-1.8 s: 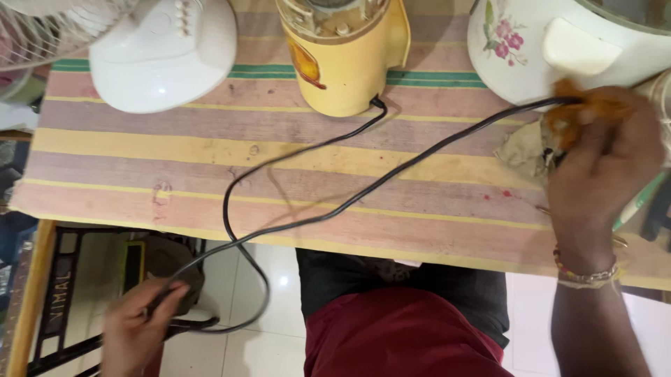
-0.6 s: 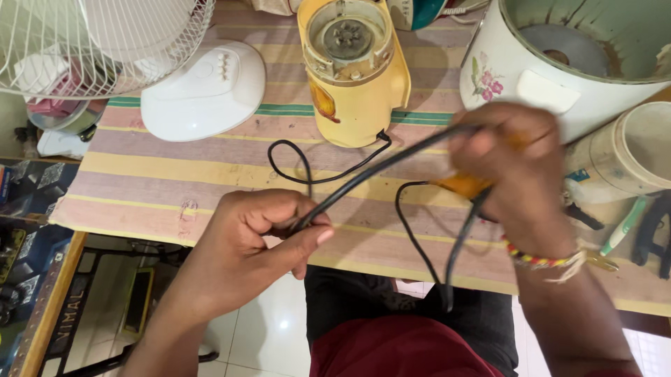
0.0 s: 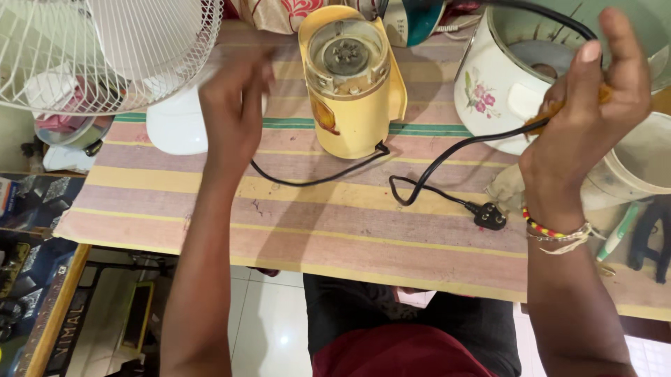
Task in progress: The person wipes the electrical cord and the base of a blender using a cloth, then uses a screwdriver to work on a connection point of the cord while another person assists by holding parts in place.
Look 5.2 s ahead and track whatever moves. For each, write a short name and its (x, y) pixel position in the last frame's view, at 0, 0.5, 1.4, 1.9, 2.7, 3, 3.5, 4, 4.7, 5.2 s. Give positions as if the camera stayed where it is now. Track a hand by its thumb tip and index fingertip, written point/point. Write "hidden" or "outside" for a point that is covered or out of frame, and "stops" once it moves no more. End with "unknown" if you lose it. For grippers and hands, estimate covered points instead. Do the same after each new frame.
black power cord with plug: (514, 4) (484, 44) (394, 228) (349, 237) (340, 121) (349, 118) (395, 105) (379, 137) (370, 142) (333, 132)
orange cloth: (547, 113) (546, 196) (525, 307) (423, 342) (458, 73) (457, 151) (455, 245) (460, 239) (470, 230) (397, 56)
left hand: (259, 73)/(270, 70) (389, 3)/(383, 7) (446, 288)/(483, 277) (311, 227)/(321, 221) (230, 31)/(237, 26) (290, 32)/(294, 37) (318, 94)/(304, 73) (402, 243)/(414, 234) (412, 263)/(407, 258) (251, 109)/(275, 124)
right hand: (589, 45)/(580, 33) (530, 166)/(543, 139) (485, 312)/(489, 291) (401, 367)/(405, 356) (445, 55)/(430, 32) (442, 86)/(430, 64) (436, 236)/(440, 201) (458, 265)/(461, 256) (455, 218)/(452, 209) (394, 97)/(408, 70)

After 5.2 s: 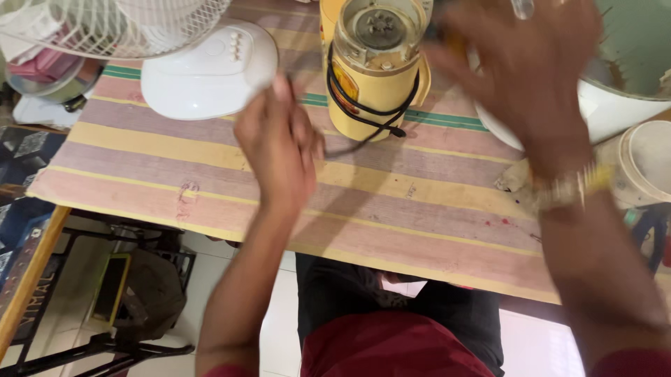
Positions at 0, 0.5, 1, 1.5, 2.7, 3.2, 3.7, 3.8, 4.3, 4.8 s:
black power cord with plug: (369, 120) (365, 111) (360, 113) (364, 106) (372, 107) (376, 108) (382, 107) (383, 107) (371, 107) (403, 107)
orange cloth: (453, 44) (454, 103) (454, 139) (465, 135) (451, 104) (442, 120) (438, 118) (442, 118) (455, 119) (455, 122)
left hand: (281, 86)/(303, 105) (316, 52)/(316, 41) (399, 132)/(398, 112) (400, 123)/(401, 106) (406, 124)/(407, 110) (405, 126)/(405, 114) (407, 127)/(407, 114) (407, 128)/(408, 114) (408, 121)/(406, 118) (395, 120)/(381, 116)

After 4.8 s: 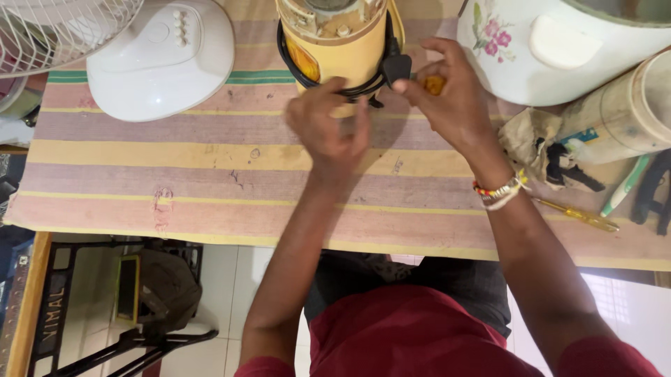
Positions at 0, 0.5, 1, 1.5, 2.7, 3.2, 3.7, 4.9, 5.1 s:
yellow blender base: (337, 46) (337, 46) (341, 37) (332, 51) (328, 53) (323, 55) (320, 47) (348, 21) (319, 21)
black power cord with plug: (351, 91) (238, 100) (238, 100) (238, 100) (317, 94) (331, 93) (300, 104) stops
orange cloth: (433, 84) (347, 75) (270, 44) (359, 130) (332, 142) (328, 143) (345, 128) (419, 76) (423, 71)
left hand: (361, 93)/(341, 93) (249, 48)/(260, 38) (256, 55)/(272, 31) (275, 53)/(273, 37) (277, 58)/(269, 40) (274, 58)/(269, 50) (287, 67)/(259, 44) (387, 40)/outside (347, 51)/outside
right hand: (398, 82)/(417, 53) (360, 78)/(357, 70) (289, 85)/(272, 67) (370, 110)/(346, 107) (323, 114)/(315, 91) (317, 109)/(311, 90) (344, 98)/(350, 75) (447, 72)/(442, 51) (435, 78)/(446, 40)

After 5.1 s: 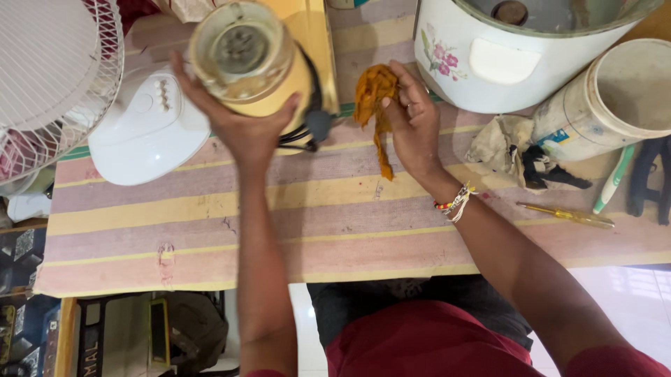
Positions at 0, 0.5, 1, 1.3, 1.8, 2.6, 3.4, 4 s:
yellow blender base: (264, 73) (241, 88) (246, 101) (243, 102) (244, 101) (243, 103) stops
orange cloth: (375, 96) (302, 106) (293, 92) (286, 83) (332, 48) (338, 59) (312, 117) (303, 136)
left hand: (298, 93)/(177, 64) (196, 125)/(158, 88) (195, 113)/(189, 78) (192, 110)/(186, 74) (191, 109)/(187, 75) (190, 110)/(191, 76) (187, 105)/(198, 81) (191, 110)/(198, 83)
right hand: (388, 101)/(391, 65) (305, 92)/(292, 92) unknown

